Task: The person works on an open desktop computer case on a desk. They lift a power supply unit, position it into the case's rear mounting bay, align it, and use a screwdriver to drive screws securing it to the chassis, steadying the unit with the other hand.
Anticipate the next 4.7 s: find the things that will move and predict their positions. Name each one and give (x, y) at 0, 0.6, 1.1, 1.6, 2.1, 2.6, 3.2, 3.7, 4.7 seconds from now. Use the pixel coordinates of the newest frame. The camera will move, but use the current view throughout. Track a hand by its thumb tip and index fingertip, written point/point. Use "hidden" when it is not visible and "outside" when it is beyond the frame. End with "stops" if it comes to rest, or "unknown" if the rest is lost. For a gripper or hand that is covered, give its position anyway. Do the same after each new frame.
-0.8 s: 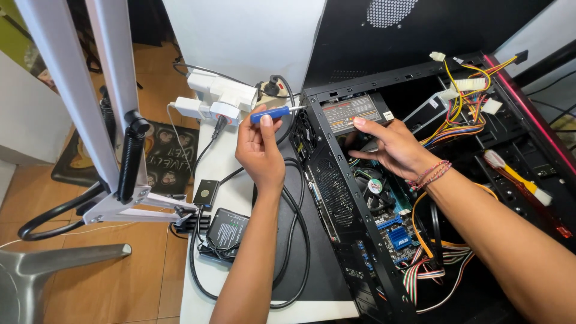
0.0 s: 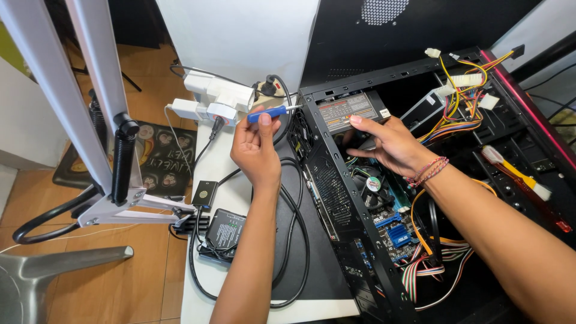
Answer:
blue-handled screwdriver: (273, 112) (272, 113) (273, 113) (273, 112) (264, 122) (272, 130) (281, 141) (282, 143) (284, 147)
left hand: (264, 116)/(261, 108) (264, 116)/(264, 108) (264, 116)/(265, 107) (264, 116)/(265, 106) (251, 124)/(255, 115) (258, 128)/(264, 122) (268, 139)/(270, 132) (270, 141)/(272, 135) (282, 155)/(277, 141)

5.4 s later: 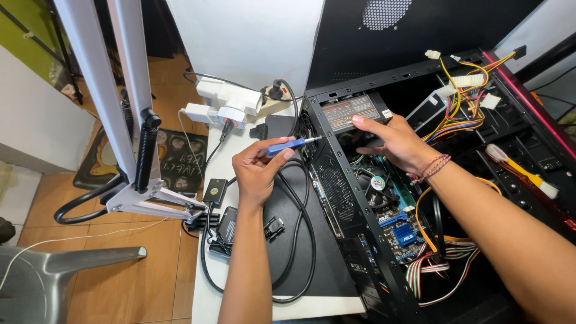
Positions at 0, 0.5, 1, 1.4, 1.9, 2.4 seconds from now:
blue-handled screwdriver: (292, 144) (274, 140) (286, 145) (285, 143) (327, 155) (414, 145)
left hand: (290, 152)/(286, 139) (261, 135)/(269, 133) (274, 135)/(283, 136) (275, 137)/(280, 134) (326, 157)/(319, 147) (417, 146)/(406, 131)
right hand: (356, 122)/(353, 120) (356, 121)/(351, 119) (357, 122)/(352, 117) (357, 125)/(369, 111) (402, 113)/(411, 111) (423, 162)/(406, 144)

